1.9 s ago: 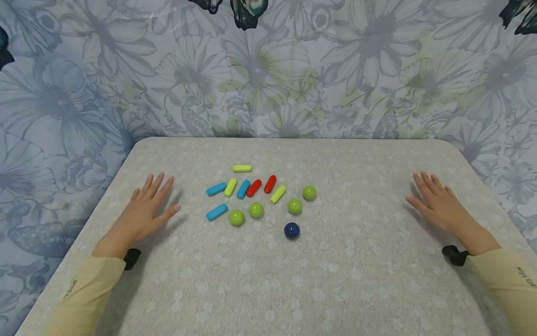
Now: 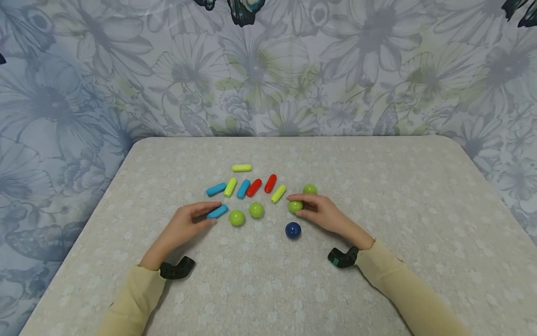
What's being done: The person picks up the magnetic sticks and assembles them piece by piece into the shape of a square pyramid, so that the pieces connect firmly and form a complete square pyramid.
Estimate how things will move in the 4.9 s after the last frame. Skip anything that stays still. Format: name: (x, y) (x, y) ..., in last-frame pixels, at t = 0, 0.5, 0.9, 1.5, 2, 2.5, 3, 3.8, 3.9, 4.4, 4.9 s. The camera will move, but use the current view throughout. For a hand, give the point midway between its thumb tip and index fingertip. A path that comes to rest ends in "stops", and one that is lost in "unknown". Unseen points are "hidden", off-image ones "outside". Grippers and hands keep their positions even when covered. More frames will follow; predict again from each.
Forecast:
blue magnetic stick: (217, 212) (215, 214) (244, 223) (289, 253) (289, 252) stops
green magnetic ball: (295, 206) (295, 206) (295, 206) (295, 206) (323, 225) (311, 250) stops
green magnetic ball: (257, 210) (257, 210) (257, 210) (257, 210) (257, 210) (257, 210) (257, 210) (257, 208) (255, 206) (262, 243) (269, 246)
left hand: (211, 212) (208, 211) (234, 221) (282, 252) (281, 252) (283, 249) (267, 227) (254, 208) (252, 206) (259, 242) (265, 243)
right hand: (286, 207) (286, 207) (286, 207) (286, 206) (312, 225) (301, 250) stops

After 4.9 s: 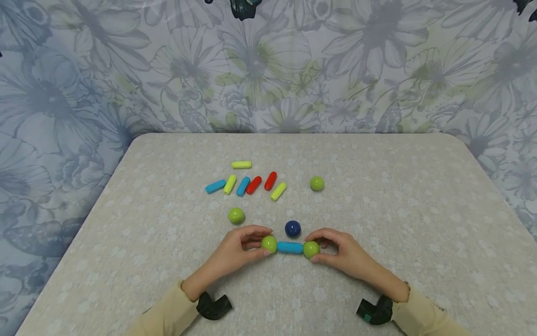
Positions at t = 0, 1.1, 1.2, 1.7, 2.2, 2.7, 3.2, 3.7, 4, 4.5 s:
green magnetic ball: (311, 250) (296, 268) stops
green magnetic ball: (268, 245) (299, 225) stops
yellow magnetic stick: (230, 184) (230, 184) (230, 184) (230, 184) (230, 184) (231, 184) (231, 186) (257, 206) (274, 219) (277, 224)
dark blue magnetic ball: (293, 229) (327, 224) stops
left hand: (264, 242) (291, 221) (291, 222) (277, 211) (223, 182) (227, 184) (223, 185) (249, 205) (267, 219) (270, 225)
right hand: (301, 251) (291, 264) (291, 266) (291, 267) (290, 267) (291, 267) (292, 266) (292, 266) (292, 266) (295, 240)

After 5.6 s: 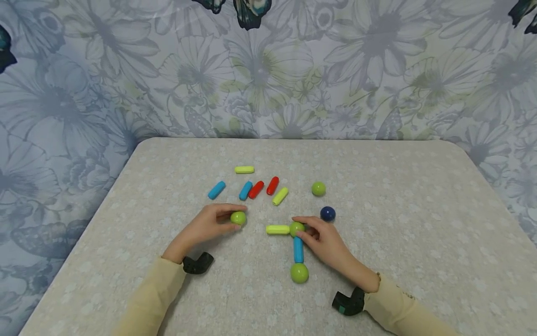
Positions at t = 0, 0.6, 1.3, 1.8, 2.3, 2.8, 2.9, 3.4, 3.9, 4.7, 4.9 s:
blue magnetic stick: (299, 250) (299, 250) (295, 256) (284, 268) stops
green magnetic ball: (300, 273) (300, 273) (289, 278) (264, 278) (260, 270) stops
green magnetic ball: (297, 229) (297, 229) (301, 235) (303, 259) stops
green magnetic ball: (238, 218) (255, 226) (265, 221) (292, 219) (301, 220) stops
yellow magnetic stick: (278, 230) (278, 230) (283, 229) (297, 236) (301, 240) stops
yellow magnetic stick: (280, 196) (280, 196) (280, 196) (280, 196) (280, 196) (280, 196) (280, 196) (279, 201) (277, 214) (282, 218) (281, 218)
left hand: (237, 218) (252, 227) (261, 220) (284, 216) (279, 213) (274, 196) (276, 197) (273, 201) (270, 215) (276, 218) (275, 217)
right hand: (287, 227) (288, 226) (290, 235) (294, 257) (292, 261) (294, 260) (294, 261) (295, 262) (294, 261) (298, 231) (293, 221)

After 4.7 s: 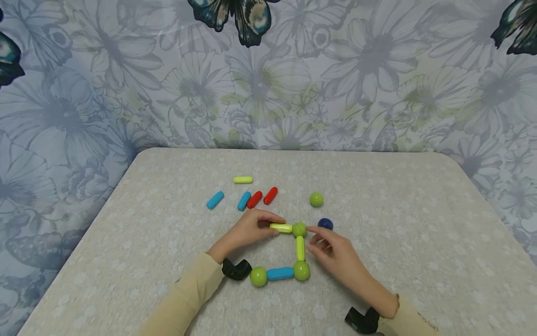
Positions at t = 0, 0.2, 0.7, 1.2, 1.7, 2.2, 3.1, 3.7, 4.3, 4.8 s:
green magnetic ball: (316, 200) (316, 200) (316, 200) (316, 200) (316, 200) (272, 204) (260, 232) stops
yellow magnetic stick: (243, 179) (243, 179) (243, 179) (243, 179) (243, 179) (243, 179) (243, 179) (243, 179) (244, 179) (242, 202)
left hand: (275, 228) (274, 227) (274, 228) (294, 185) (314, 201) (269, 205) (256, 231) (237, 206) (239, 180) (237, 202)
right hand: (297, 241) (292, 231) stops

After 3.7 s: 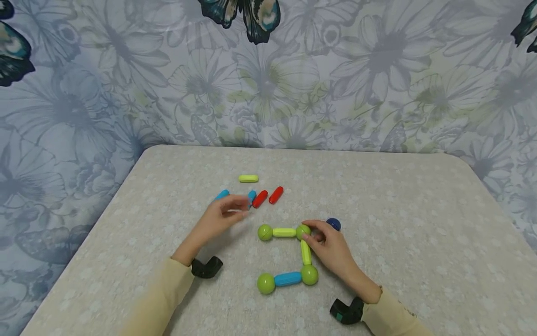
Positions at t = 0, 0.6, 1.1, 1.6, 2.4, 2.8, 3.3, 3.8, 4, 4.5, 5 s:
yellow magnetic stick: (248, 178) (249, 178) (247, 202) (261, 254) (268, 254) (267, 255) (266, 255) (268, 252) stops
left hand: (243, 205) (244, 178) (242, 202) (255, 252) (261, 252) (259, 252) (257, 242) (259, 238) (259, 237) (242, 191) (244, 201)

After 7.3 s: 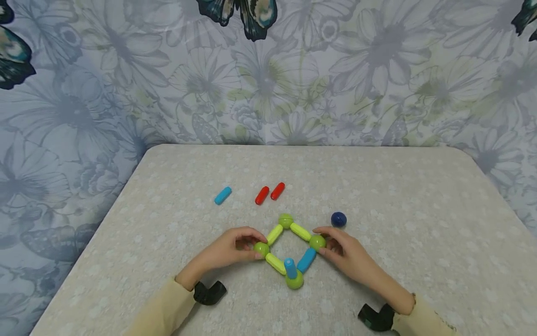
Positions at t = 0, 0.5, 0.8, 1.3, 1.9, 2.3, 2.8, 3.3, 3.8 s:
blue magnetic stick: (307, 260) (310, 241) stops
green magnetic ball: (294, 280) (312, 265) stops
green magnetic ball: (317, 242) (310, 222) (310, 221) (310, 221) (311, 220) (311, 220) (310, 223) (307, 230) (307, 230)
green magnetic ball: (286, 220) (273, 221) (273, 224) (273, 224) (273, 224) (273, 224) (273, 224) (273, 224) (271, 229)
green magnetic ball: (261, 249) (269, 261) (272, 265) stops
yellow magnetic stick: (300, 231) (291, 223) stops
yellow magnetic stick: (276, 263) (290, 261) stops
blue magnetic stick: (290, 269) (308, 257) stops
red magnetic stick: (262, 195) (262, 195) (262, 195) (263, 193) (263, 207) (273, 242) (273, 250) (270, 257) (270, 257)
left hand: (258, 248) (262, 256) (261, 249) (258, 190) (257, 207) (266, 240) (269, 251) (257, 237) (267, 228)
right hand: (309, 241) (303, 219) (302, 218) (302, 218) (303, 218) (303, 218) (302, 219) (302, 228) (304, 271)

